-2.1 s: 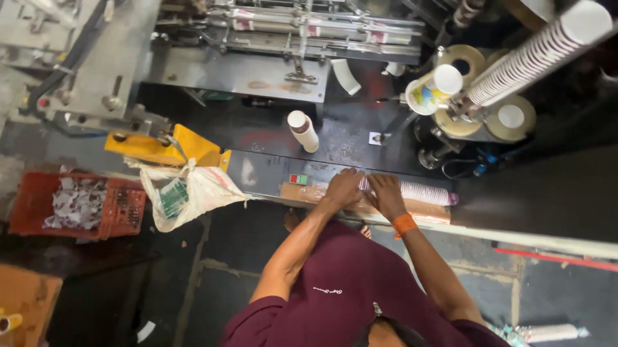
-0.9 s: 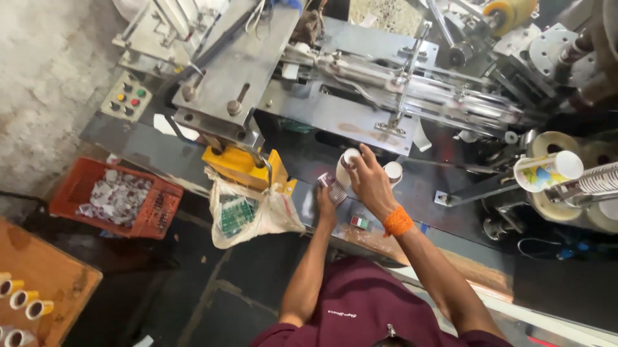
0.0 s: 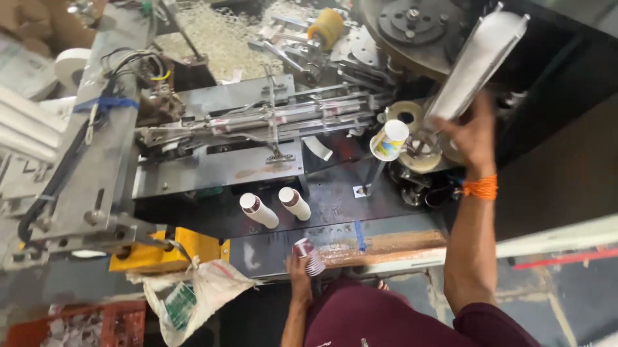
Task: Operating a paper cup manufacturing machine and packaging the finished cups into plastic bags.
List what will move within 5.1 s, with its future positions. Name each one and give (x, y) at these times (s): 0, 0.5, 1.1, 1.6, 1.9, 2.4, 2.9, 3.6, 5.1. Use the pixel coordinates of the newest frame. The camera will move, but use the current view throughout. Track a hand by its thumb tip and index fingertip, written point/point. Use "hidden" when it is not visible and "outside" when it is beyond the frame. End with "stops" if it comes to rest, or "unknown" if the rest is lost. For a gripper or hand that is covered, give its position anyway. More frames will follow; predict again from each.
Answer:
short stack of maroon paper cups: (309, 256) (335, 256) hidden hidden hidden hidden hidden hidden hidden
tall stack of paper cups: (473, 69) (529, 89) (395, 246) (403, 246) (403, 246) (421, 245) (363, 237) (327, 234) (323, 232)
left hand: (305, 255)/(304, 245) (344, 260)/(332, 247) (362, 256)/(370, 237) (374, 248)/(367, 240) (374, 250)/(374, 245) (372, 250)/(370, 249) (340, 252)/(325, 229) (332, 251)/(316, 239) (183, 292)/(176, 303)
right hand: (430, 121)/(461, 83) (516, 136)/(531, 85) (422, 251)/(408, 234) (434, 249)/(423, 236) (430, 248)/(421, 234) (379, 255)/(375, 239) (387, 245)/(385, 222) (326, 241)/(322, 225) (352, 272)/(359, 269)

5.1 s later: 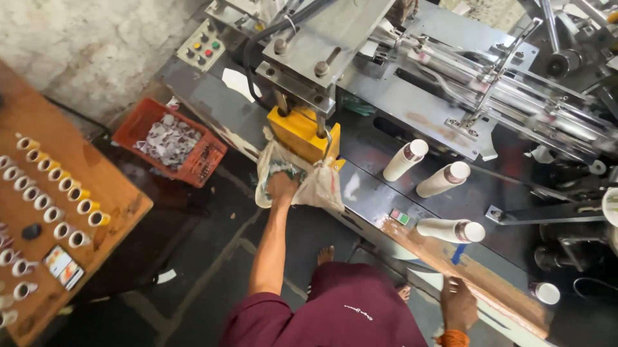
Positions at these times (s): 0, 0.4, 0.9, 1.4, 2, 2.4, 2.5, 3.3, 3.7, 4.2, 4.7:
tall stack of paper cups: (450, 230) (450, 230) (450, 230) (450, 230) (450, 230) (450, 230) (450, 230) (450, 230) (450, 230) (450, 230) (472, 224)
clear plastic bag with green print: hidden (285, 171) (298, 177) (323, 205) (351, 220) (350, 238) (362, 228) (430, 260) (472, 298) (454, 249) (472, 224)
left hand: (298, 174)/(286, 177) (292, 173)/(278, 181) (313, 204)/(314, 200) (312, 174)/(314, 170) (316, 193)/(334, 199) (363, 217)/(367, 215) (367, 225)/(371, 222) (450, 247)/(436, 248) (478, 275)/(476, 285) (453, 211)/(450, 212) (435, 221)/(431, 216)
right hand: (448, 277)/(453, 279) (389, 247)/(396, 246) (301, 179)/(307, 171) (328, 235)/(332, 227) (350, 240)/(353, 234) (371, 228)/(378, 208) (383, 222)/(387, 207) (434, 265)/(431, 272) (510, 291)/(489, 294) (483, 233)/(479, 227) (453, 227)/(453, 228)

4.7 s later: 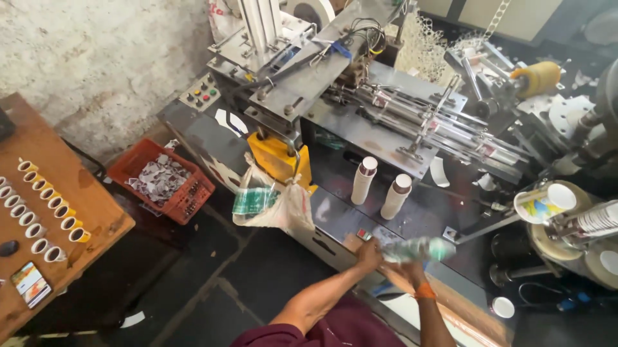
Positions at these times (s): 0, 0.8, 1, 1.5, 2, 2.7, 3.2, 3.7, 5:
tall stack of paper cups: (415, 251) (370, 280) (400, 273) (402, 309) (409, 323) (430, 310) (389, 320) hidden hidden
clear plastic bag with green print: (415, 251) (372, 274) (407, 265) (405, 298) (410, 317) (431, 308) (388, 320) hidden hidden
clear plastic bag with green print: hidden hidden hidden hidden hidden hidden hidden (233, 213) (299, 253)
left hand: (383, 249)/(379, 244) (378, 281)/(386, 275) (394, 263)/(401, 243) (409, 287)/(421, 264) (410, 282)/(410, 288) (431, 285)/(446, 266) (376, 251)/(377, 249) (239, 215)/(232, 214) (252, 208)/(261, 223)
right hand: (400, 255)/(401, 256) (363, 285)/(386, 253) (391, 275)/(395, 272) (432, 275)/(438, 267) (417, 294)/(416, 287) (449, 283)/(450, 274) (374, 290)/(381, 278) unknown

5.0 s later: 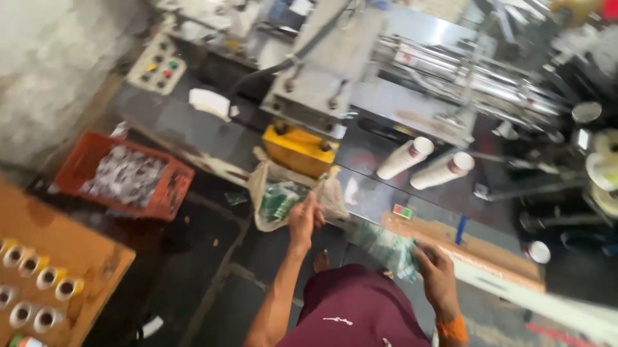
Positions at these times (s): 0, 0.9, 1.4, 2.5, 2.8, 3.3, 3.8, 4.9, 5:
tall stack of paper cups: (442, 171) (442, 171) (442, 171) (442, 171) (443, 185) (473, 231) (490, 261) (480, 276) (479, 265)
clear plastic bag with green print: (384, 246) (436, 231) (499, 260) (465, 199) (444, 197) (474, 231) (489, 253) (481, 274) (480, 264)
left hand: (312, 201)/(322, 214) (452, 249)/(448, 206) (516, 236)/(498, 241) (455, 166)/(453, 165) (445, 177)/(439, 177) (448, 183)/(444, 185) (470, 241)/(470, 236) (475, 257)/(471, 249) (474, 244)/(468, 247)
right hand: (417, 253)/(414, 246) (454, 246)/(451, 229) (498, 245)/(490, 248) (488, 164)/(481, 164) (452, 181)/(452, 172) (476, 179)/(473, 179) (501, 239)/(507, 210) (492, 255)/(491, 251) (498, 253)/(496, 249)

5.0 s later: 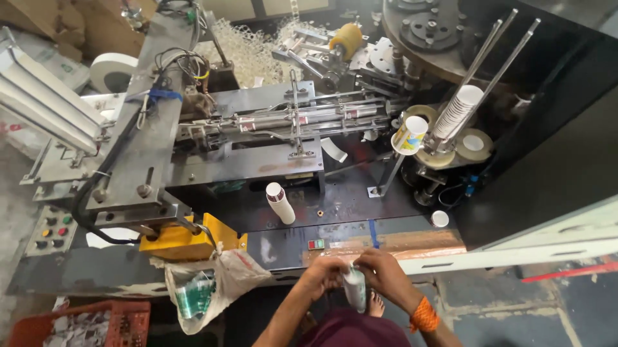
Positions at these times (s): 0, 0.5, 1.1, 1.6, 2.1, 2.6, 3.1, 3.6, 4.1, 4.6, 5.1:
tall stack of paper cups: (355, 288) (386, 265) (424, 282) hidden hidden hidden hidden hidden hidden hidden hidden
clear plastic bag with green print: (355, 286) (378, 265) (414, 276) hidden hidden hidden hidden hidden hidden hidden hidden
clear plastic bag with green print: hidden hidden hidden hidden (197, 306) (194, 306) (245, 310) (300, 313) (316, 255) (323, 255) (318, 239)
left hand: (348, 270)/(348, 273) (370, 253)/(367, 251) (369, 241)/(365, 240) (235, 298)/(234, 295) (198, 315)/(198, 315) (202, 304)/(192, 300) (227, 294)/(224, 286) (234, 284)/(222, 276) (313, 256)/(313, 249) (305, 238)/(310, 238) (291, 198)/(296, 197)
right hand: (356, 271)/(355, 267) (374, 257)/(371, 241) (391, 253)/(384, 248) (384, 309)/(372, 293) (268, 303)/(274, 297) (198, 299)/(201, 296) (262, 304)/(273, 305) (316, 275)/(311, 274) (331, 240)/(328, 233) (321, 241)/(327, 253) (318, 188)/(314, 194)

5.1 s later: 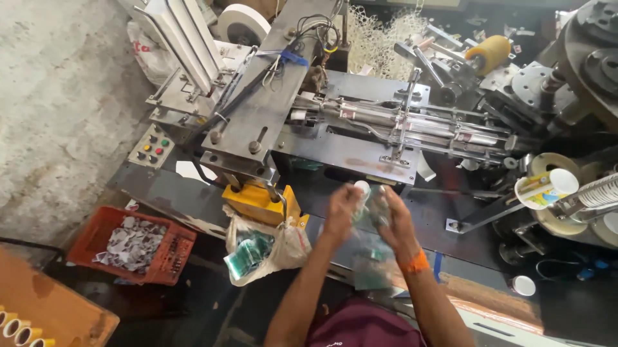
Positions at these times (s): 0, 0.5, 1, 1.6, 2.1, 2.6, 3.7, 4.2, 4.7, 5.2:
tall stack of paper cups: (360, 198) (355, 204) (346, 244) (403, 235) (405, 272) (408, 258) hidden hidden hidden hidden
short stack of maroon paper cups: (522, 285) (522, 285) (522, 285) (522, 285) (522, 285) (522, 285) (522, 285) (513, 243) (442, 256) (451, 261)
tall stack of paper cups: (592, 198) (592, 198) (592, 198) (592, 198) (592, 198) (592, 198) (592, 198) (592, 198) (592, 198) outside
clear plastic bag with green print: (371, 241) (355, 207) (344, 242) (404, 227) (405, 266) (410, 249) hidden hidden hidden hidden
left hand: (357, 190)/(361, 191) (351, 213)/(339, 198) (343, 239)/(334, 218) (391, 241)/(384, 212) (409, 251)/(408, 242) (415, 235)/(418, 238) (403, 228)/(403, 227) (441, 260)/(439, 256) (474, 269)/(469, 243) (491, 274)/(473, 249)
right hand: (389, 190)/(382, 194) (359, 216)/(361, 214) (342, 215)/(340, 212) (387, 236)/(387, 231) (420, 230)/(419, 224) (418, 252)/(420, 244) (435, 323)/(440, 300) (498, 251)/(516, 243) (574, 203)/(602, 188) outside

